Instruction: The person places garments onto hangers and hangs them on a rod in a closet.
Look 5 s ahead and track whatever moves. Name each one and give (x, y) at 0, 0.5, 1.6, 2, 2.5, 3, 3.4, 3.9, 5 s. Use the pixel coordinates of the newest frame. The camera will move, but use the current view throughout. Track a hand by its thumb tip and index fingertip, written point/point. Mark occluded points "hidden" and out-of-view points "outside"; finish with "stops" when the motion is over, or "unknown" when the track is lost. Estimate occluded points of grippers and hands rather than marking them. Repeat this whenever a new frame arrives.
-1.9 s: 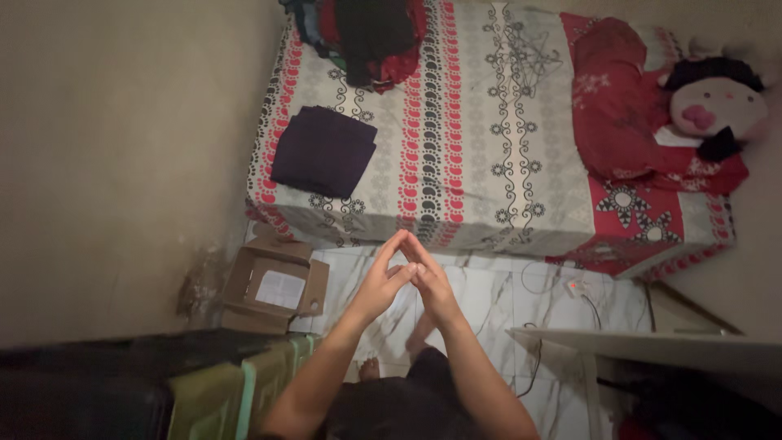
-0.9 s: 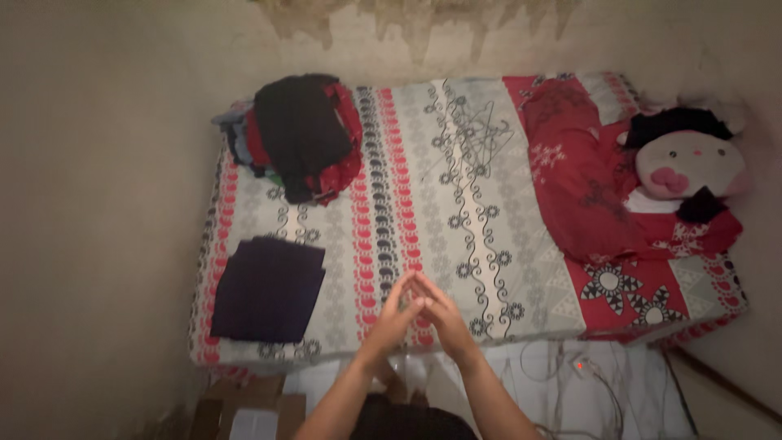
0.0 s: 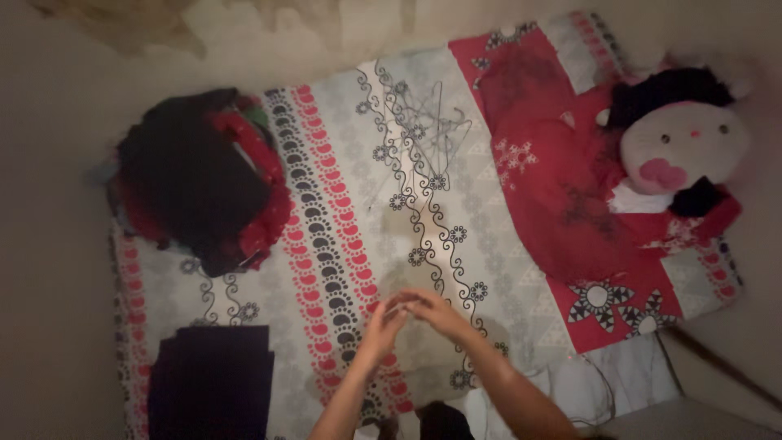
black collared shirt: (189, 177) (189, 177) (189, 177) (189, 177) (189, 177) (206, 175) (210, 199) (264, 294) (323, 355)
wire hanger with orange tip: hidden (441, 143) (403, 165) (337, 263) (349, 282) (373, 287) (328, 252) (362, 271) (452, 260)
left hand: (404, 311)/(400, 293) (404, 297)/(402, 285) (359, 330)/(363, 319) (313, 298)/(280, 290) (319, 276)/(303, 262) (243, 216)/(247, 213) (319, 328)/(320, 319) (322, 366)/(323, 357) (383, 362)/(394, 342)
right hand: (408, 305)/(401, 292) (437, 178)/(451, 163) (396, 204)/(410, 203) (319, 312)/(327, 309) (338, 324)/(338, 326) (356, 338)/(360, 348) (320, 297)/(328, 294) (363, 341)/(362, 330) (388, 386)/(385, 324)

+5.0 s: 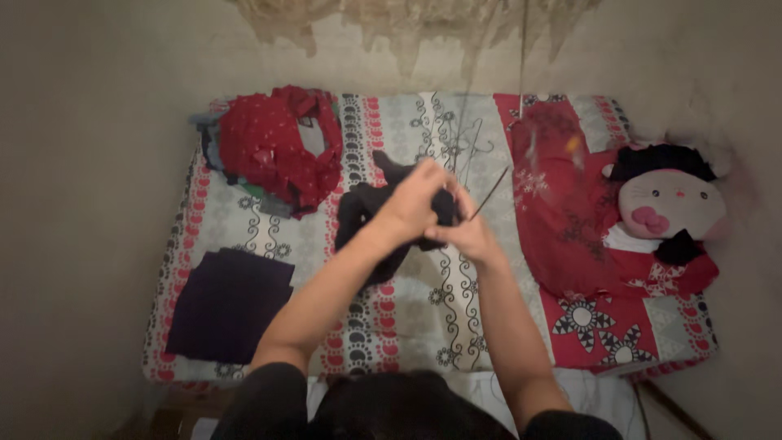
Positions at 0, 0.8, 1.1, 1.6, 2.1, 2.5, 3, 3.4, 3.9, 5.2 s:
black collared shirt: (385, 220) (403, 199) (405, 163) (449, 181) (376, 205) (293, 199) (283, 226) (313, 214) (322, 209) (356, 210)
wire hanger with orange tip: (495, 153) (581, 90) (618, 85) (671, 81) (531, 148) (406, 220) (363, 194) (348, 182) (345, 177) (371, 137)
left hand: (434, 212)/(448, 189) (368, 244)/(378, 211) (336, 168)/(333, 144) (341, 147)/(347, 133) (331, 142)/(335, 104) (284, 119)/(287, 110) (333, 155)/(325, 136) (350, 148)/(311, 112) (335, 129)/(306, 103) (364, 135)/(351, 112)
right hand: (431, 236)/(440, 190) (483, 125)/(481, 99) (526, 105)/(527, 81) (578, 120)/(586, 112) (503, 199)/(507, 206) (471, 233)/(452, 254) (395, 218)/(377, 240) (358, 225)/(351, 213) (388, 195)/(385, 195) (399, 161)/(404, 163)

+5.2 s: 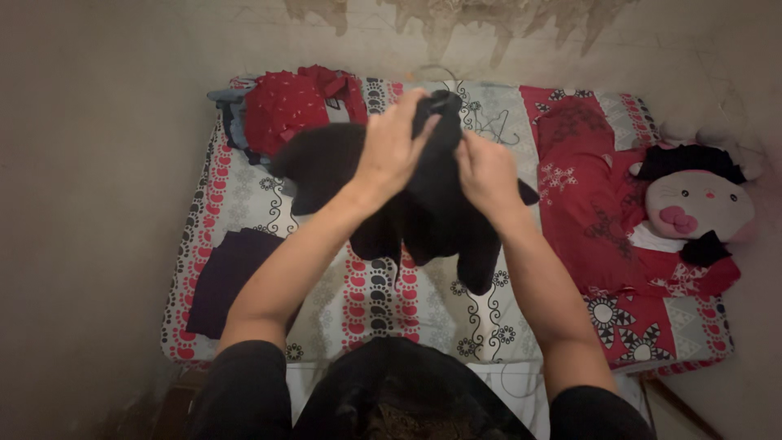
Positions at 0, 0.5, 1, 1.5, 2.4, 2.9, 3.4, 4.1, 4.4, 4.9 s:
black collared shirt: (422, 189) (430, 166) (435, 158) (426, 155) (449, 174) (449, 181) (441, 175) (437, 184) (435, 193) (439, 197)
wire hanger with orange tip: (437, 116) (475, 92) (468, 91) (465, 89) (481, 87) (473, 89) (476, 96) (468, 110) (457, 116) (456, 120)
left hand: (436, 113)/(423, 88) (428, 182)/(402, 148) (427, 167)/(416, 157) (449, 178)/(440, 168) (433, 180)/(432, 177) (435, 190)/(438, 175) (449, 175)/(449, 159) (443, 177)/(441, 163) (438, 182)/(435, 170) (435, 189)/(434, 175)
right hand: (461, 142)/(464, 145) (483, 120)/(477, 113) (475, 115)/(480, 110) (473, 118)/(481, 118) (466, 145)/(472, 123) (469, 146)/(495, 108) (458, 166)/(470, 121) (452, 173)/(456, 139) (447, 180)/(450, 148) (446, 184)/(450, 146)

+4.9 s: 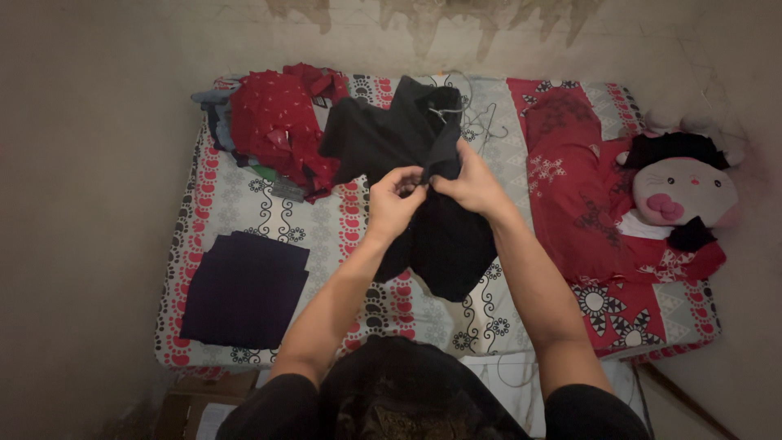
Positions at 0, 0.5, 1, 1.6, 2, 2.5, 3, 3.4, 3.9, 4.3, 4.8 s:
black collared shirt: (428, 196) (423, 192) (422, 189) (421, 196) (422, 203) (405, 204) (378, 194) (373, 213) (384, 220) (416, 251) (471, 386)
wire hanger with orange tip: (442, 117) (440, 117) (447, 115) (435, 124) (433, 124) (429, 122) (416, 128) (404, 141) (427, 148) (476, 187) (544, 327)
left hand: (424, 187)/(422, 173) (419, 181)/(422, 175) (426, 180)/(425, 170) (415, 183)/(413, 179) (407, 187)/(396, 168) (397, 184)/(382, 173) (377, 190)/(372, 181) (367, 198)/(367, 195) (382, 212)/(390, 209) (414, 241)/(412, 233) (465, 362)/(466, 356)
right hand: (434, 181)/(437, 144) (433, 180)/(433, 144) (432, 181)/(436, 146) (425, 187)/(432, 153) (420, 187)/(426, 154) (411, 189)/(416, 154) (385, 188)/(397, 159) (379, 197)/(388, 173) (394, 206)/(408, 180) (430, 245)/(445, 219) (481, 372)/(501, 346)

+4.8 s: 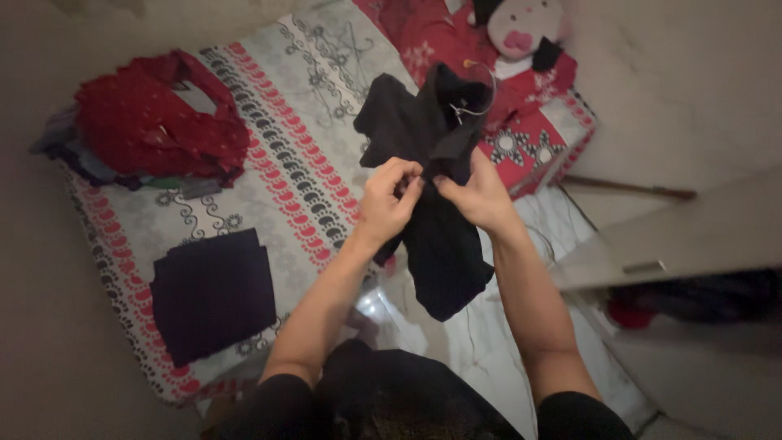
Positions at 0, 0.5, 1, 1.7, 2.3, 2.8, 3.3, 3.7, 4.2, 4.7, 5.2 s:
black collared shirt: (434, 196) (481, 277) (531, 304) (568, 222) (576, 199) (552, 175) (539, 171) (573, 188) (593, 261) (656, 302) outside
wire hanger with orange tip: (459, 114) (534, 213) (621, 255) (703, 177) (703, 120) (626, 63) (609, 45) (716, 159) outside outside outside
left hand: (420, 181)/(418, 174) (495, 272)/(494, 263) (534, 322)/(511, 310) (606, 179)/(608, 170) (600, 131)/(597, 123) (537, 101)/(544, 89) (527, 75)/(527, 71) (610, 145)/(614, 136) (650, 178)/(649, 167) (703, 201)/(686, 193) outside
right hand: (435, 181)/(438, 153) (504, 271)/(510, 235) (599, 295)/(605, 286) (730, 278)/(750, 271) (666, 262)/(680, 250) (626, 244)/(633, 248) (518, 302)/(523, 301) (712, 261)/(741, 256) (774, 302)/(769, 313) outside outside

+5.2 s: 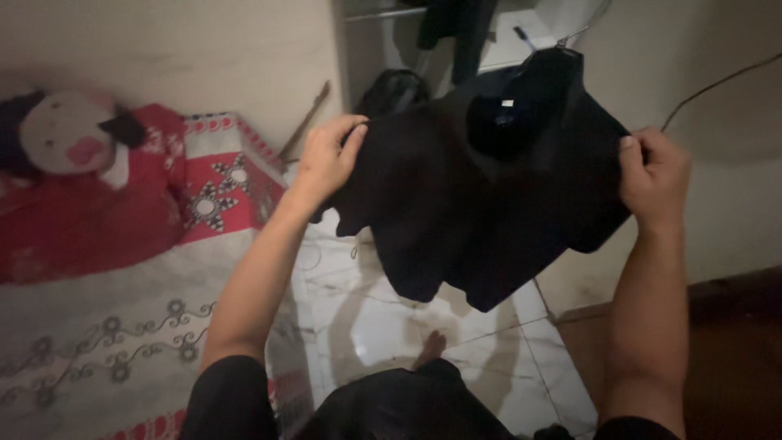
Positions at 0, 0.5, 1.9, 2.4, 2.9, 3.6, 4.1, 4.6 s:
black collared shirt: (477, 189) (460, 191) hidden hidden (414, 31) (414, 31) (414, 31) hidden
wire hanger with orange tip: (560, 51) (577, 86) hidden hidden hidden hidden hidden hidden
left hand: (365, 126)/(366, 116) (399, 93)/(402, 86) outside (529, 17)/outside (506, 10)/outside (515, 182)/(496, 148) (411, 315)/(383, 289) outside
right hand: (624, 138)/(623, 154) (615, 182)/(605, 179) unknown

